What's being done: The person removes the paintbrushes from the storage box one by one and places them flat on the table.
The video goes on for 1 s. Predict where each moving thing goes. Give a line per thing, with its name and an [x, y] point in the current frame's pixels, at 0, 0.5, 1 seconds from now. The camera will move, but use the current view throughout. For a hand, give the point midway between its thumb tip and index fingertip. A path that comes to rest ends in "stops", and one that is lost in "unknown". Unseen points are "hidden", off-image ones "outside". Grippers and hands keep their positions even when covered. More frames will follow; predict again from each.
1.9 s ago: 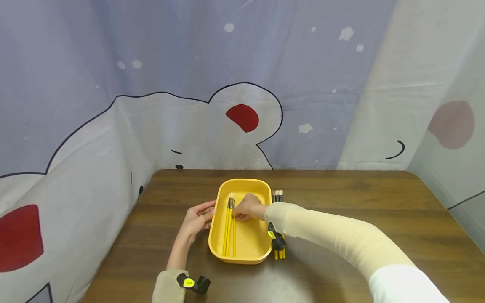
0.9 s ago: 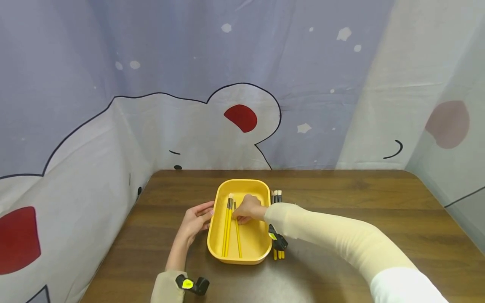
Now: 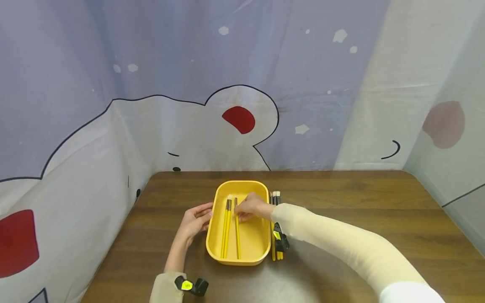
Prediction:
thin yellow paintbrush: [237, 226] [238, 221] [244, 217]
right hand: [234, 213] [234, 206] [238, 201]

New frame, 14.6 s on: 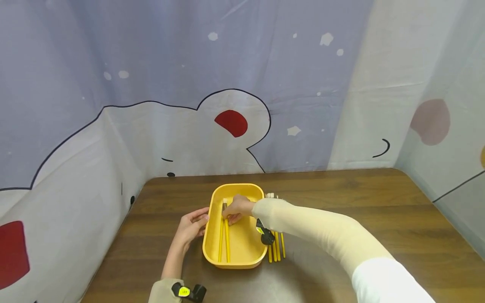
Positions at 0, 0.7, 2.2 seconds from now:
wide yellow paintbrush: [227, 230] [230, 226] [246, 221]
right hand: [225, 216] [227, 211] [242, 205]

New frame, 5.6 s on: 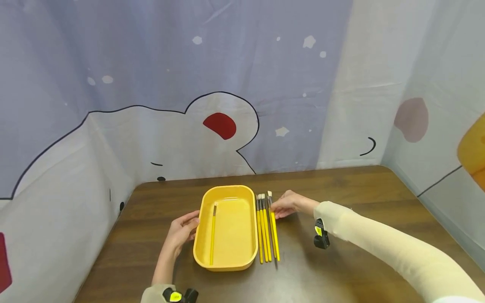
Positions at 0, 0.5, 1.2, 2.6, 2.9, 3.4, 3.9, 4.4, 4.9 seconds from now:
wide yellow paintbrush: [274, 226] [276, 227] [273, 228] [268, 229] [263, 237] stops
right hand: [269, 210] [272, 212] [271, 213] [267, 205] [264, 202] [257, 200] [247, 195] [238, 195] [228, 199]

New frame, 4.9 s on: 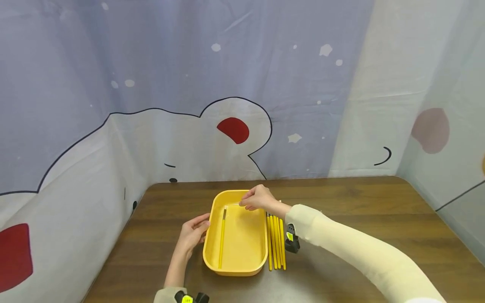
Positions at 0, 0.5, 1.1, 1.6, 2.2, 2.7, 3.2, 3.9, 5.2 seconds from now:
thin yellow paintbrush: [223, 237] [223, 237] [223, 237] [223, 237] [223, 237] [222, 238] [223, 238] [225, 238] [229, 225]
right hand: [238, 202] [234, 203] [226, 208] [222, 218] [219, 220] [220, 221] [220, 222] [220, 222] [225, 209]

